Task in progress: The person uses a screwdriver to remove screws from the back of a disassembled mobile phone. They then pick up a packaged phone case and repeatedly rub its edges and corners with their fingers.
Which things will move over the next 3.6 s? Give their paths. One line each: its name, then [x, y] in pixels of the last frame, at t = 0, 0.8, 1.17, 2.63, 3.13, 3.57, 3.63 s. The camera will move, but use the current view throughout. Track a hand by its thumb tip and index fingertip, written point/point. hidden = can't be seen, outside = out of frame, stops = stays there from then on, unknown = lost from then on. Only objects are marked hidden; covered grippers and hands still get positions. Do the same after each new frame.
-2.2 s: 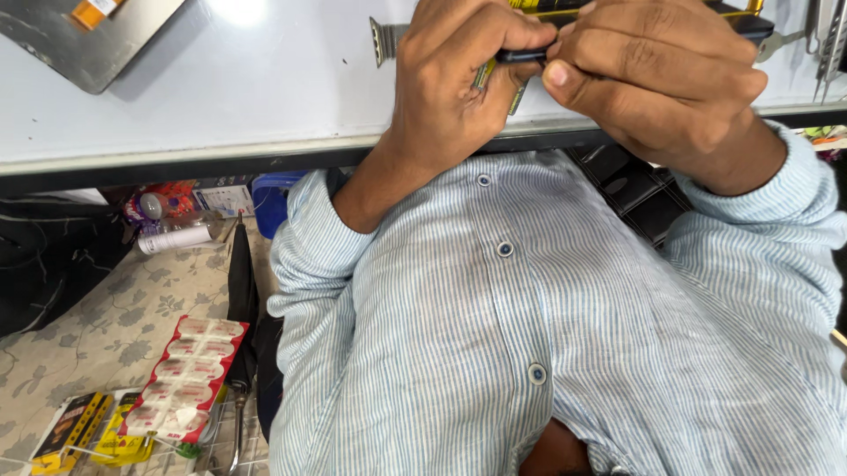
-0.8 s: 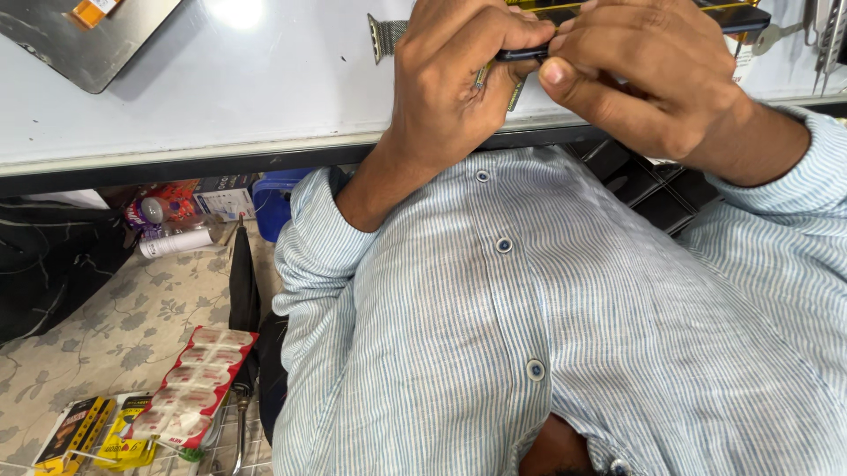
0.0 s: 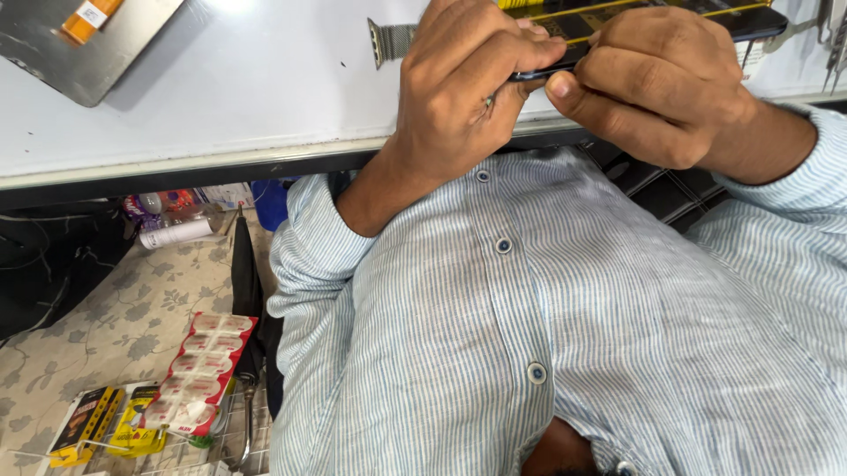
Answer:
black smartphone with yellow rubber bands: [635, 29] [638, 31] [636, 35] [650, 113] [659, 134] [667, 148] [668, 150]
left hand: [542, 48]/[547, 51] [541, 52]/[546, 51] [535, 53]/[542, 57] [528, 205]/[565, 29] [516, 206]/[563, 51] [540, 228]/[571, 49] [547, 229]/[579, 52]
right hand: [547, 78]/[557, 81] [566, 89]/[568, 78] [551, 78]/[565, 77] [634, 196]/[632, 54] unknown

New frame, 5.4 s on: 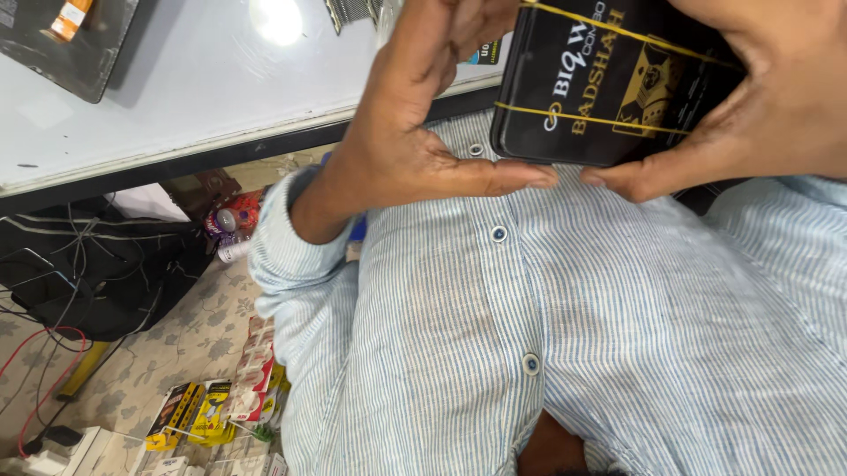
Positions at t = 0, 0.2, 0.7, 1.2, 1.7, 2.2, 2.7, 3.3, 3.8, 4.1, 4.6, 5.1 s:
black smartphone with yellow rubber bands: [627, 82] [613, 88] [592, 69] [599, 104] [603, 130] [611, 87] [605, 72] [611, 63] [616, 63] [614, 64] [547, 84] [617, 139]
left hand: [504, 185]/[463, 3] [517, 192]/[483, 1] [554, 219]/outside [530, 249]/[549, 182] [553, 239]/[609, 9] [570, 249]/outside [512, 179]/[547, 43] [499, 111]/[504, 44] [482, 105]/[488, 61] [511, 80]/outside [512, 127]/[555, 123] [481, 116]/[516, 52]
right hand: [612, 178]/[609, 7] [582, 197]/[597, 42] [549, 208]/[574, 1] [555, 253]/[558, 61] [581, 223]/[571, 51] [557, 212]/[563, 18] [541, 181]/outside [545, 164]/outside [546, 159]/outside [550, 155]/outside [584, 190]/[491, 42] [649, 149]/[526, 156]

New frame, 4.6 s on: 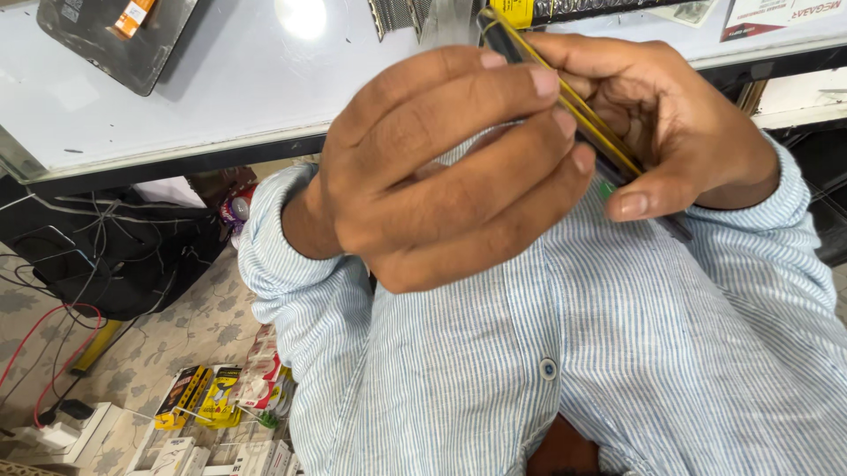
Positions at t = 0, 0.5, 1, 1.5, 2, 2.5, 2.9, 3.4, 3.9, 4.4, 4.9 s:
black smartphone with yellow rubber bands: [572, 108] [638, 165] [589, 173] [588, 197] [583, 105] [595, 153] [609, 174] [611, 120] [601, 154] [609, 10] outside
left hand: [536, 151]/[579, 152] [504, 135]/[545, 79] [547, 173]/[572, 139] [555, 197]/[572, 177] [553, 232]/[510, 3] [551, 305]/[614, 10] [597, 227]/[593, 80] [550, 245]/[570, 28] [495, 243]/[551, 61] unknown
right hand: [602, 214]/[517, 60] [670, 176]/[544, 171] [627, 208]/[538, 186] [618, 234]/[528, 184] [557, 222]/outside [564, 226]/outside [565, 219]/outside [563, 215]/outside [591, 215]/[582, 51] [614, 97]/[624, 20] [627, 24]/outside

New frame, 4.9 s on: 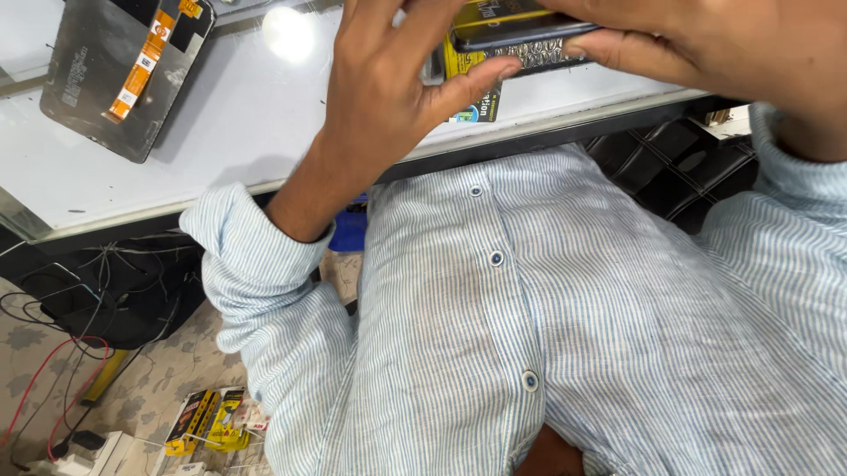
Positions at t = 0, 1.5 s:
black smartphone with yellow rubber bands: [549, 20] outside
right hand: [569, 57]/[541, 7] outside/[510, 11]

